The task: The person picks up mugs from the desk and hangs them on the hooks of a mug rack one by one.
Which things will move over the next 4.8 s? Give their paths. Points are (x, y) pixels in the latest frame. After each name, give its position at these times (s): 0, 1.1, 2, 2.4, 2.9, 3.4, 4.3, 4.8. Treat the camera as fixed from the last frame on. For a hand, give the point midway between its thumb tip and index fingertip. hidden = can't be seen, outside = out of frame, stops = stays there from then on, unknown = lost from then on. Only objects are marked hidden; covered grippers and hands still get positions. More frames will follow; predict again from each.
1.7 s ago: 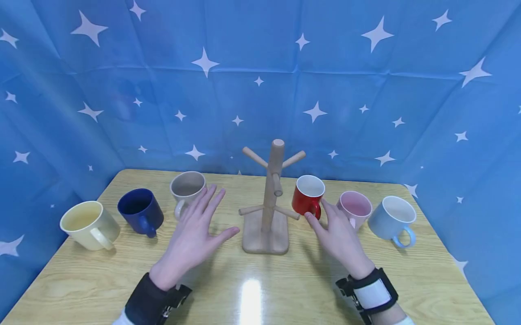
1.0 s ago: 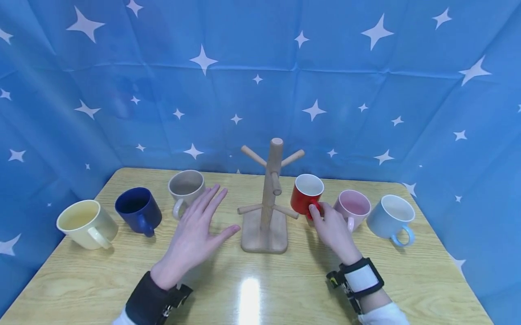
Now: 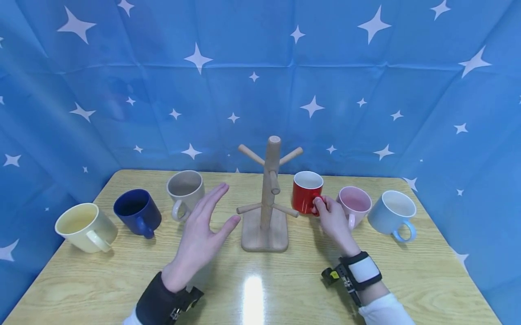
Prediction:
red mug with white interior: (307, 192) (329, 195) (316, 213) (302, 222) (290, 225) (280, 227) (271, 228) (268, 228)
left hand: (232, 201) (246, 206) (269, 213) (275, 215) (282, 216) (282, 217) (276, 220) (272, 218)
right hand: (314, 202) (349, 190) (339, 197) (326, 207) (314, 209) (304, 212) (295, 217) (292, 219)

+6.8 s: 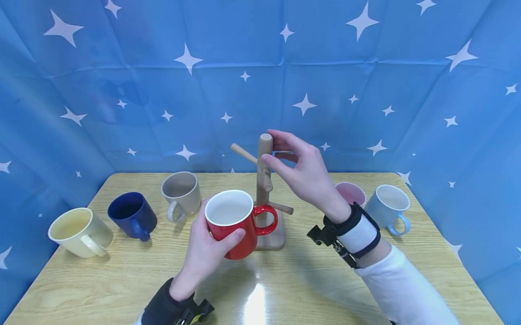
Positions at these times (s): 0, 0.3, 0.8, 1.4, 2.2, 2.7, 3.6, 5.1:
red mug with white interior: (232, 223) (229, 223) (221, 222) (211, 221) (212, 220) (213, 220) (217, 221) (228, 222)
left hand: (236, 212) (232, 213) (223, 210) (211, 208) (210, 206) (208, 204) (214, 206) (223, 207)

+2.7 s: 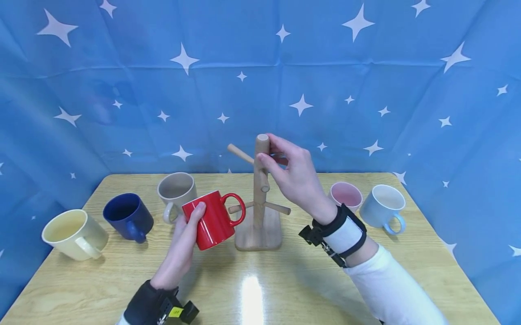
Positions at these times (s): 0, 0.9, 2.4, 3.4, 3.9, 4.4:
red mug with white interior: (210, 220) (214, 221) (225, 222) (231, 222) (233, 220) (237, 220)
left hand: (205, 204) (211, 206) (220, 208) (224, 208) (227, 203) (229, 205)

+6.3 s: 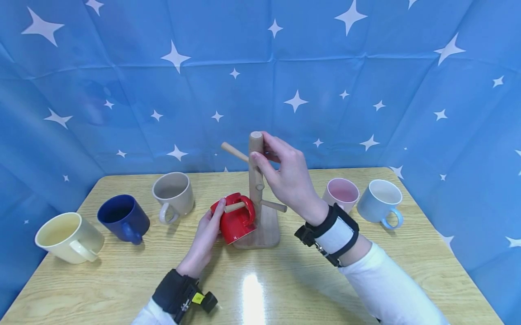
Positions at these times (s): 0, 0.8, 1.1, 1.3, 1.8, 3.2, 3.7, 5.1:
left hand: (226, 202) (221, 201) (219, 201) (215, 199) (206, 196) (166, 192) (159, 199) (172, 209)
right hand: (252, 146) (253, 146) (257, 146) (263, 147) (280, 166) (292, 187) (292, 187) (288, 190)

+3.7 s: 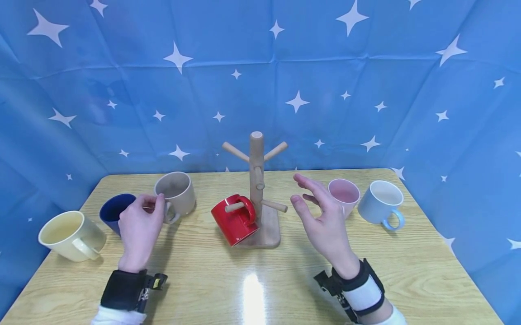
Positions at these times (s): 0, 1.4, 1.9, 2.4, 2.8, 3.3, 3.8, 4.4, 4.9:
gray mug: (176, 193) (176, 193) (179, 193) (178, 200) (174, 197) (179, 195) (183, 194) (201, 203) (220, 213)
left hand: (160, 198) (174, 209) (170, 205) (160, 201) (150, 198) (146, 198) (143, 197) (157, 202) (173, 213)
right hand: (293, 187) (288, 190) (287, 191) (284, 193) (282, 193) (279, 196) (267, 203) (259, 203) (252, 208)

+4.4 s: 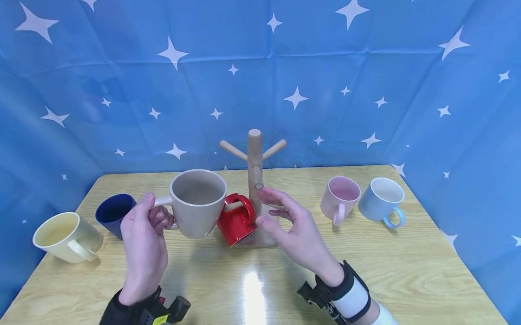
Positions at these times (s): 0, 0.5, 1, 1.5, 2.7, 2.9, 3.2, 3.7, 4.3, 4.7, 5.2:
gray mug: (198, 203) (217, 214) (234, 222) (243, 226) (255, 227) (258, 227) (261, 226) (272, 227) (304, 223) (312, 218) (315, 215)
left hand: (153, 203) (169, 214) (185, 220) (193, 223) (207, 228) (211, 227) (219, 224) (217, 205) (223, 180) (234, 161) (244, 140)
right hand: (258, 203) (251, 208) (246, 216) (243, 221) (249, 222) (252, 221) (255, 218) (268, 216) (299, 210) (310, 201) (314, 198)

